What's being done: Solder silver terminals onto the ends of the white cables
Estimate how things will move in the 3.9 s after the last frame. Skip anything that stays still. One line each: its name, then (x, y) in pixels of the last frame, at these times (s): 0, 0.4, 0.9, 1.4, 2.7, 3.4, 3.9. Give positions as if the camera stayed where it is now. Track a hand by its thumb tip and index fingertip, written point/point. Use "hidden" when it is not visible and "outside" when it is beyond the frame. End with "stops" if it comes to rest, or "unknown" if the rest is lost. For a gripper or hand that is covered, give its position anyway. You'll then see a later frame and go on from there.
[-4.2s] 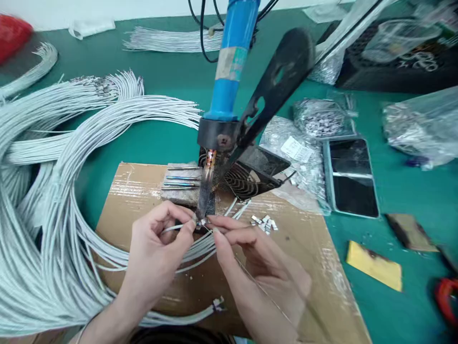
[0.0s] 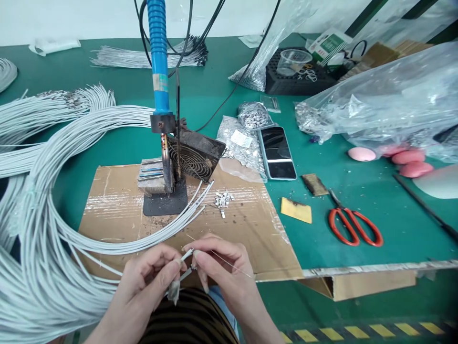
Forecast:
red-handled scissors: (351, 221) (351, 221) (351, 221) hidden (211, 306) (207, 305) (205, 312)
thin solder wire: (225, 262) (232, 264) hidden hidden (250, 322) (245, 315) (240, 321)
white cable: (179, 277) (179, 268) (181, 261) (178, 262) (183, 261) stops
white cable: (182, 258) (192, 265) (174, 263) (164, 264) (174, 281) (169, 279) (165, 283)
left hand: (184, 255)/(182, 277) (191, 267)/(194, 267) (180, 252)/(182, 270) (175, 254)/(182, 265) (176, 271)/(187, 273) (179, 262)/(179, 269) (180, 272)/(178, 289)
right hand: (194, 254)/(185, 251) (205, 253)/(199, 264) (341, 222)/(360, 231) unknown

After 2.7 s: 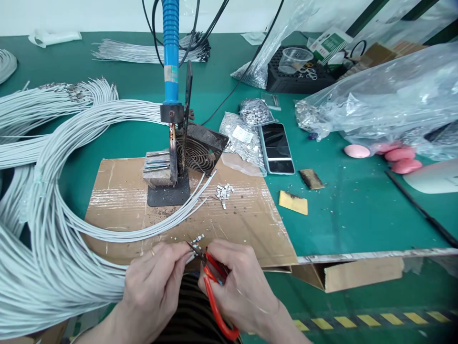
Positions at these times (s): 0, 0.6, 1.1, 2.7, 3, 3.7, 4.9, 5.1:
red-handled scissors: (215, 285) (213, 284) (212, 288) hidden (371, 221) stops
thin solder wire: (250, 299) (246, 293) (242, 298) hidden hidden (227, 253) (235, 255) (244, 267)
white cable: (188, 247) (187, 245) (187, 246) (185, 236) stops
white cable: (182, 260) (179, 259) (177, 259) (157, 235) (164, 236) (173, 242) (175, 252) (174, 252)
small silver terminal: (200, 237) (201, 237) (200, 237) (201, 226) stops
left hand: (181, 255)/(193, 256) (185, 246)/(184, 253) (187, 253)/(184, 269) (167, 223)/(170, 235) (173, 222)/(177, 239) (181, 233)/(177, 254) (191, 244)/(187, 262) (187, 242)/(188, 262)

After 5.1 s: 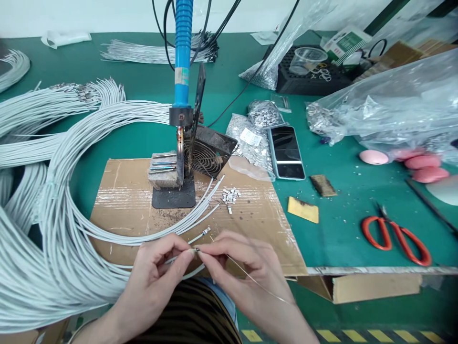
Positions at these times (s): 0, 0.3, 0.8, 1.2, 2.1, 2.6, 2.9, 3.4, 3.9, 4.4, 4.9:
thin solder wire: (252, 278) (251, 275) (232, 289) (243, 273) (262, 242) (238, 238) (229, 242) (227, 247) (228, 251) (232, 241) (230, 241)
white cable: (179, 257) (182, 258) (180, 251) (176, 252) (165, 238) (168, 231) (169, 228) (169, 229) (167, 227) (171, 238) (170, 238)
small silver terminal: hidden hidden hidden hidden (225, 207) (201, 228) (188, 228) (184, 226) (180, 223) (189, 228) (188, 229)
left hand: (192, 247)/(193, 268) (191, 256)/(196, 269) (190, 238)/(188, 250) (190, 238)/(186, 249) (182, 222)/(175, 234) (185, 222)/(178, 230) (186, 220)/(178, 228) (181, 220)/(178, 230) (186, 212)/(177, 229) (185, 228)/(179, 237) (182, 228)/(178, 241)
right hand: (202, 252)/(193, 262) (207, 253)/(201, 268) (197, 250)/(191, 252) (205, 239)/(199, 257) (228, 208)/(229, 211) (201, 221)/(200, 221) (189, 228)/(186, 225) (187, 230)/(183, 227) (204, 231)/(193, 226) (192, 224)/(192, 227) (189, 225)/(187, 224)

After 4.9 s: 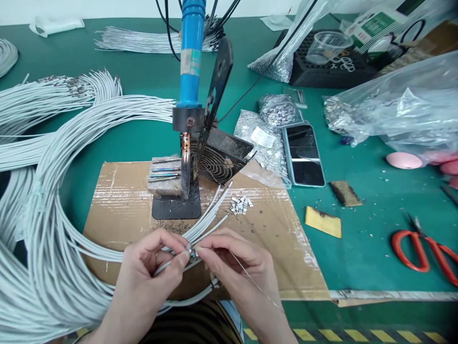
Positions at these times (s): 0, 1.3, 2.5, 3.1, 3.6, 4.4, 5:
thin solder wire: (247, 273) (232, 248) (235, 238) (234, 238) (234, 237) (230, 234) (231, 234)
white cable: (172, 262) (166, 224) (167, 217) stops
small silver terminal: (193, 252) (188, 212) (187, 206) stops
left hand: (187, 250)/(181, 265) (184, 211)/(178, 218) (178, 200)/(176, 209) (182, 204)/(177, 210) (183, 206)/(178, 211) (181, 205)/(178, 211) (179, 206)/(177, 214)
right hand: (195, 247)/(192, 249) (200, 217)/(204, 233) (200, 211)/(206, 224) (200, 211)/(204, 224) stops

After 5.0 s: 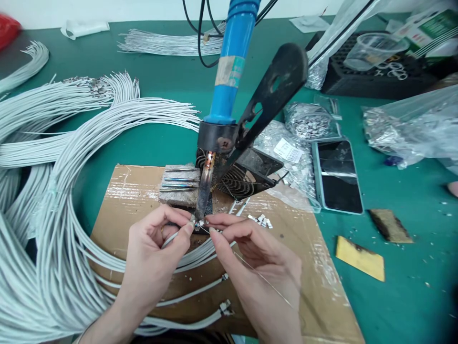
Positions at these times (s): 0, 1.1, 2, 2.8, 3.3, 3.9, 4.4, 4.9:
thin solder wire: (252, 269) (249, 270) (248, 270) (330, 267) (352, 297) (291, 308) (276, 332) (272, 319)
white cable: (204, 288) (204, 288) (204, 288) (204, 288) (204, 288) (214, 307) (207, 307) (199, 313)
white cable: (175, 235) (175, 236) (176, 236) (196, 305) (212, 335) stops
white cable: hidden hidden hidden (225, 250) (225, 250) (202, 314) (198, 293) (199, 308)
small silver terminal: (225, 276) (225, 276) (225, 276) (225, 276) (225, 276) (227, 292) hidden hidden
small silver terminal: (200, 224) (199, 223) (200, 223) (227, 303) (230, 315) stops
left hand: (190, 222)/(189, 232) (193, 226)/(193, 231) (193, 223)/(194, 231) (213, 296)/(214, 314) (165, 276)/(172, 273) (244, 330)/(223, 340) (218, 297)/(204, 316) (228, 312)/(206, 322)
right hand: (213, 230)/(217, 248) (211, 230)/(214, 246) (211, 230)/(212, 244) (372, 259)/(304, 244) (382, 273)/(298, 261) (261, 274)/(240, 279) (218, 295)/(209, 291) (224, 321)/(220, 319)

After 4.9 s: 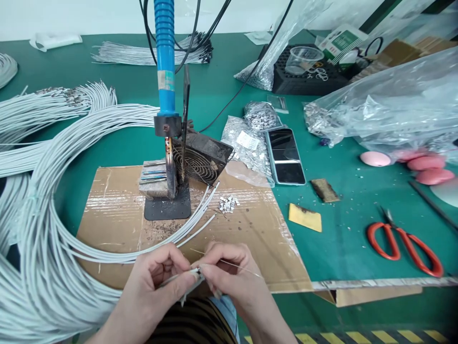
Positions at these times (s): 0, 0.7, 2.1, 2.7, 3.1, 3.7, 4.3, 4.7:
red-handled scissors: (399, 243) (399, 243) (399, 243) (399, 243) (399, 243) (301, 273) (207, 301) (256, 259)
thin solder wire: (229, 262) (238, 273) (273, 242) (257, 253) hidden hidden hidden hidden
white cable: (180, 275) (182, 267) (164, 245) (163, 246) (168, 248) (172, 258) (166, 269) (166, 267)
small silver terminal: hidden hidden (231, 205) (217, 216) (221, 227) stops
left hand: (199, 265)/(185, 282) (200, 254)/(189, 280) (175, 233)/(170, 241) (179, 233)/(171, 243) (187, 239)/(175, 243) (178, 247)/(181, 258) (188, 260)/(180, 262) (186, 256)/(178, 260)
right hand: (193, 270)/(193, 273) (196, 256)/(194, 272) (231, 206)/(233, 210) (221, 220)/(222, 218) (347, 213)/(344, 222) (247, 265)/(269, 282) (201, 279)/(224, 291) (241, 234)/(257, 264)

